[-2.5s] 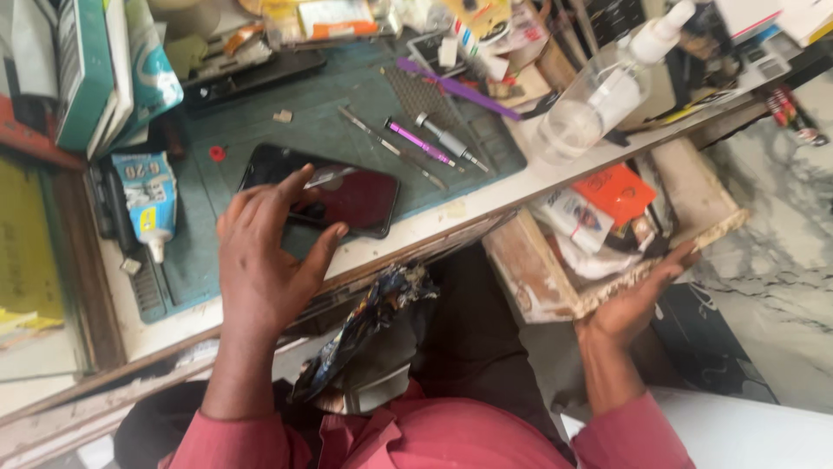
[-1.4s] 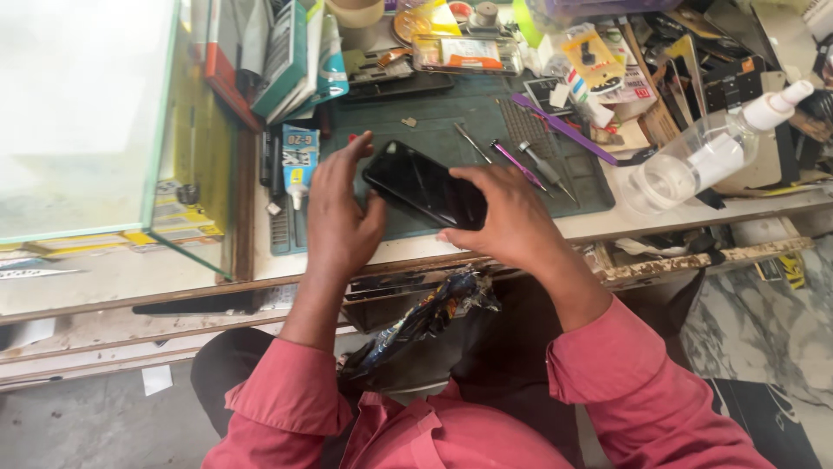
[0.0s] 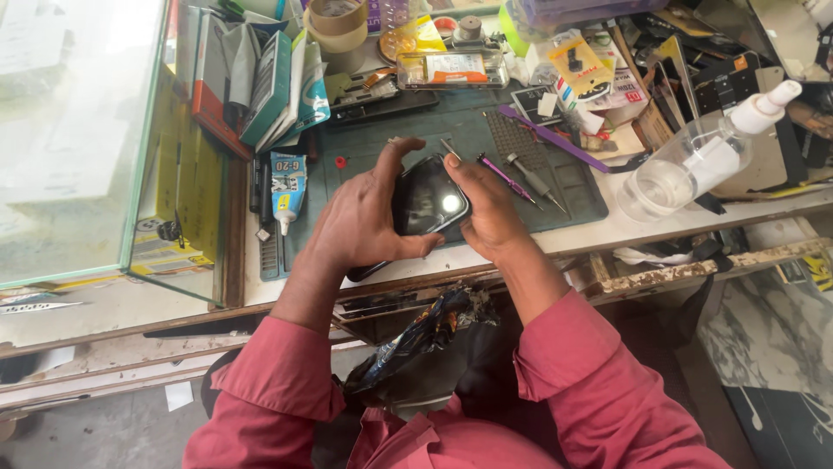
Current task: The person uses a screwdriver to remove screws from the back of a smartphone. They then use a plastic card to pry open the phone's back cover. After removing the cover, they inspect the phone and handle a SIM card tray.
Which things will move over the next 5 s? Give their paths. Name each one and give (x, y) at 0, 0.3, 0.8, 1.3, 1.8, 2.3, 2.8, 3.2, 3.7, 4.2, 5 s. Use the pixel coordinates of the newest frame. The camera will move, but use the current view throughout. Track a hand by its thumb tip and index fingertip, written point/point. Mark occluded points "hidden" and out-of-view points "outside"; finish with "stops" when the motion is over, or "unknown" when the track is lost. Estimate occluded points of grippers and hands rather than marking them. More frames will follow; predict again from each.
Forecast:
light blue smartphone: (410, 208) (405, 214) (375, 179) (284, 167) (322, 198) (326, 195) (341, 185) (334, 189) stops
black phone case: (410, 212) (408, 217) (419, 198) (411, 172) (414, 153) (398, 144) (383, 153) (367, 192) (380, 170) (347, 141) (336, 162)
left hand: (439, 242)/(414, 138) (427, 253)/(416, 142) (411, 201)/(380, 119) (222, 149)/(285, 91) (273, 160)/(333, 129) (270, 165)/(336, 170) (302, 158)/(309, 139) (294, 157)/(310, 135) (293, 157)/(307, 132) stops
right hand: (457, 161)/(439, 169) (454, 169)/(434, 178) (459, 157)/(438, 175) (489, 149)/(468, 155) (499, 153)/(489, 127) (481, 163)/(479, 133) (451, 180)/(458, 148) (457, 216)/(460, 183) (491, 125)/(481, 111) (442, 133)/(445, 102) (494, 200)/(508, 195)

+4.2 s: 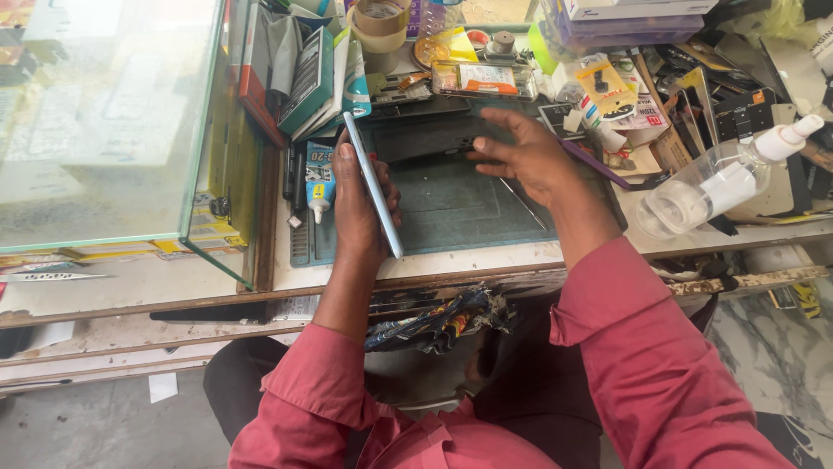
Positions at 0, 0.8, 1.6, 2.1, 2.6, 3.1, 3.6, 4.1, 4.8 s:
light blue smartphone: (372, 184) (373, 187) (377, 185) (393, 185) (421, 190) (441, 187) (445, 180) (458, 200) (460, 217)
SIM ejector pin on a cord: hidden hidden hidden hidden hidden hidden hidden (537, 313) (506, 367)
left hand: (341, 147)/(354, 126) (342, 151)/(350, 127) (350, 148)/(355, 126) (371, 152)/(359, 123) (412, 175)/(376, 129) (449, 206)/(422, 142) (437, 192)/(429, 147) (458, 199)/(444, 169) (472, 260)/(461, 182)
right hand: (480, 141)/(483, 112) (525, 210)/(537, 206) (527, 199)/(539, 198) (514, 214)/(524, 217) (413, 261)/(454, 176) (440, 261)/(465, 175) (506, 322)/(507, 324) (535, 305)/(533, 300) (477, 378)/(466, 382)

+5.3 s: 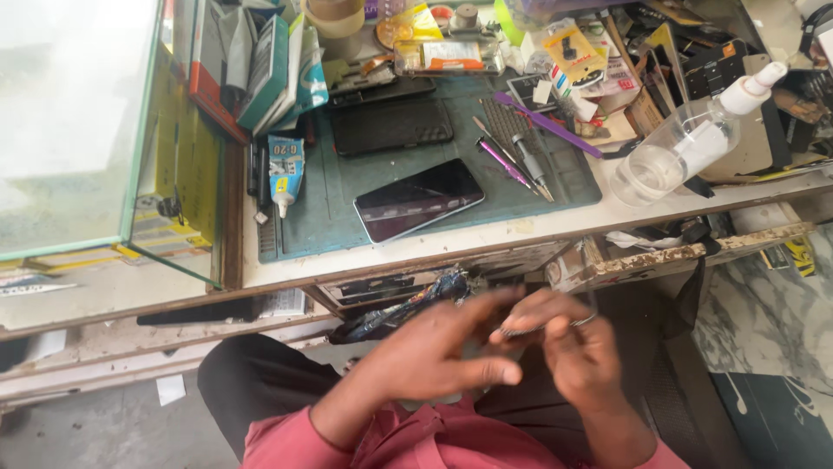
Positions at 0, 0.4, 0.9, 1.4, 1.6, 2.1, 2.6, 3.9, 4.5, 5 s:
light blue smartphone: (419, 201) (419, 201) (419, 201) (419, 201) (419, 201) (415, 191) (406, 174) (404, 193) stops
SIM ejector pin on a cord: (527, 331) (474, 350) (446, 326) (590, 229) (562, 287) (550, 266) (514, 169) (463, 173) stops
left hand: (513, 377)/(516, 295) (458, 354)/(473, 370) (385, 261)/(409, 253) (428, 258)/(418, 229) (436, 216)/(425, 171) (452, 215)/(433, 154) (428, 213)/(452, 137) (429, 209)/(416, 172) stops
right hand: (561, 328)/(528, 333) (597, 305)/(540, 279) (535, 339)/(517, 328) (643, 297)/(645, 230) (567, 295)/(552, 273) (556, 269)/(546, 262) (516, 191)/(515, 166) (466, 170)/(458, 159) (463, 173)/(452, 165) (462, 174)/(452, 163)

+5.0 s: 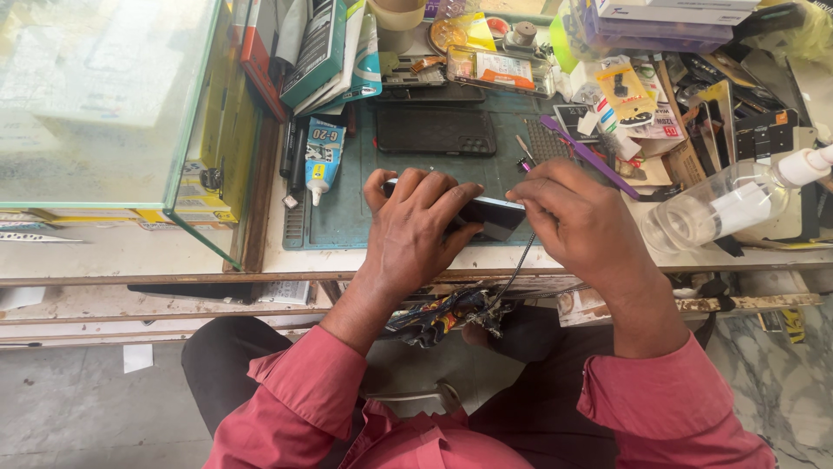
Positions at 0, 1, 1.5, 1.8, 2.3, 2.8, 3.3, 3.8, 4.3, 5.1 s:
light blue smartphone: (456, 210) (457, 209) (456, 205) (458, 203) (448, 159) (444, 170) (441, 166) (431, 162) (431, 163) (444, 178)
SIM ejector pin on a cord: (521, 202) (529, 185) (507, 300) hidden hidden hidden hidden hidden hidden hidden
small SIM card tray: hidden hidden hidden hidden hidden (477, 235) (474, 230) (483, 211) (504, 196) (506, 188)
left hand: (478, 229)/(476, 191) (478, 230)/(477, 189) (477, 228)/(477, 181) (476, 234)/(477, 183) (448, 198)/(377, 121) (432, 191)/(404, 120) (427, 188)/(399, 117) (421, 180)/(388, 117) (419, 181)/(389, 118) (432, 188)/(410, 127)
right hand: (524, 203)/(516, 190) (543, 186)/(549, 176) (499, 310)/(499, 296) (512, 218)/(514, 181) (504, 203)/(503, 188) (484, 220)/(480, 220) (487, 216)/(484, 213) (499, 209)/(496, 208) (515, 188)/(515, 185) (503, 176)/(508, 171)

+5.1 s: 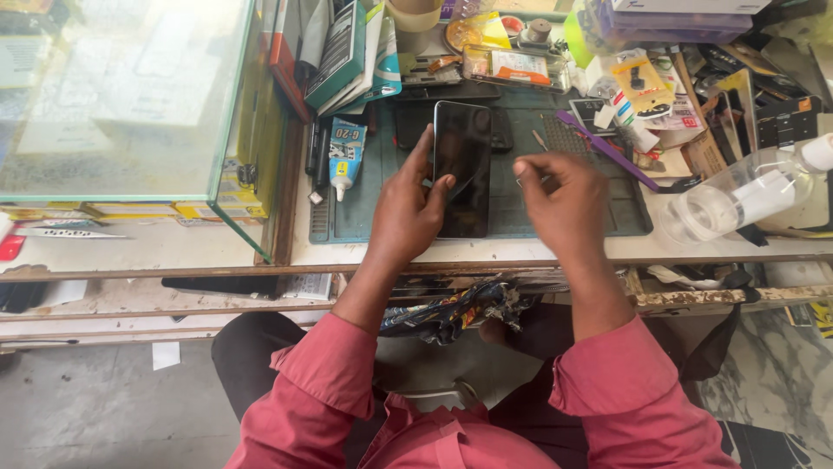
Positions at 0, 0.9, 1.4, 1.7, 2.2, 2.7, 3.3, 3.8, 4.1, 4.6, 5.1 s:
light blue smartphone: (461, 169) (473, 182) (457, 172) (448, 169) (441, 165) (448, 169) (489, 190) (486, 205) stops
bunch of teal and white boxes and packets: (351, 59) (351, 59) (347, 53) (323, 46) (338, 47) (353, 62) (359, 62) (359, 62) (359, 62) (367, 42) (321, 34)
left hand: (449, 180)/(427, 122) (484, 221)/(455, 124) (466, 224)/(433, 125) (463, 221)/(426, 117) (464, 216)/(421, 118) (466, 213)/(416, 116) (482, 233)/(457, 137) (466, 243)/(490, 170) (468, 241)/(488, 177) (404, 134)/(392, 112) (380, 116)/(333, 73)
right hand: (518, 167)/(523, 161) (504, 187)/(494, 172) (400, 107)/(387, 67) (369, 96)/(342, 31) (373, 54)/(379, 35) (401, 91)/(398, 59) (570, 208)/(569, 198) (567, 213)/(570, 205) (567, 212)/(569, 204) (566, 213)/(568, 209) (566, 216)/(568, 211)

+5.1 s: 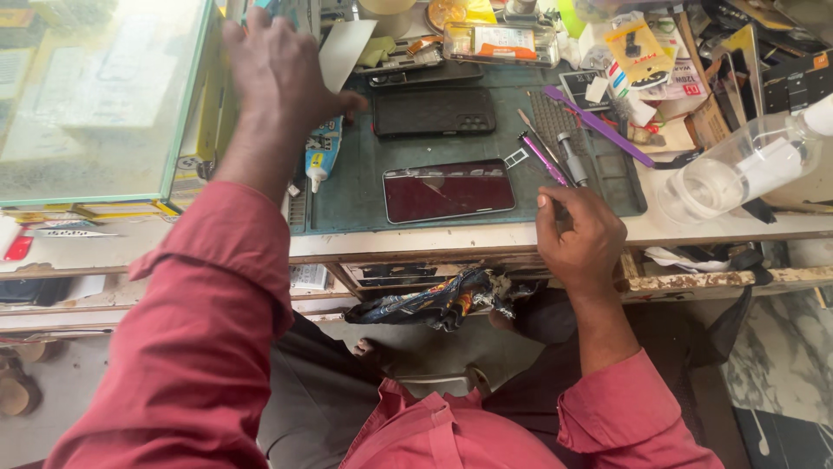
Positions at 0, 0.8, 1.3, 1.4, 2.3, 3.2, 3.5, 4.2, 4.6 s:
light blue smartphone: (448, 190) (448, 190) (448, 190) (448, 190) (451, 188) (424, 159) (410, 160) (418, 171) (433, 167)
black plastic card with orange print: hidden (311, 22) (464, 78) (589, 153) (639, 174) (625, 180) (548, 245) (575, 211) (587, 198)
bunch of teal and white boxes and packets: (280, 26) (259, 14) (313, 52) stops
left hand: (353, 105)/(300, 65) (281, 41)/(276, 16) (410, 89)/(400, 92) (486, 155)/(470, 155) (473, 196)/(458, 151) (434, 150)/(424, 134) (426, 150)/(408, 133) (415, 137)/(383, 116) (417, 152)/(397, 138)
right hand: (544, 197)/(546, 192) (546, 198)/(547, 193) (550, 195)/(556, 190) (544, 204)/(551, 189) (551, 192)/(555, 178) (532, 211)/(539, 204) (498, 232)/(499, 212) (481, 226)/(493, 215) (508, 197)/(517, 182)

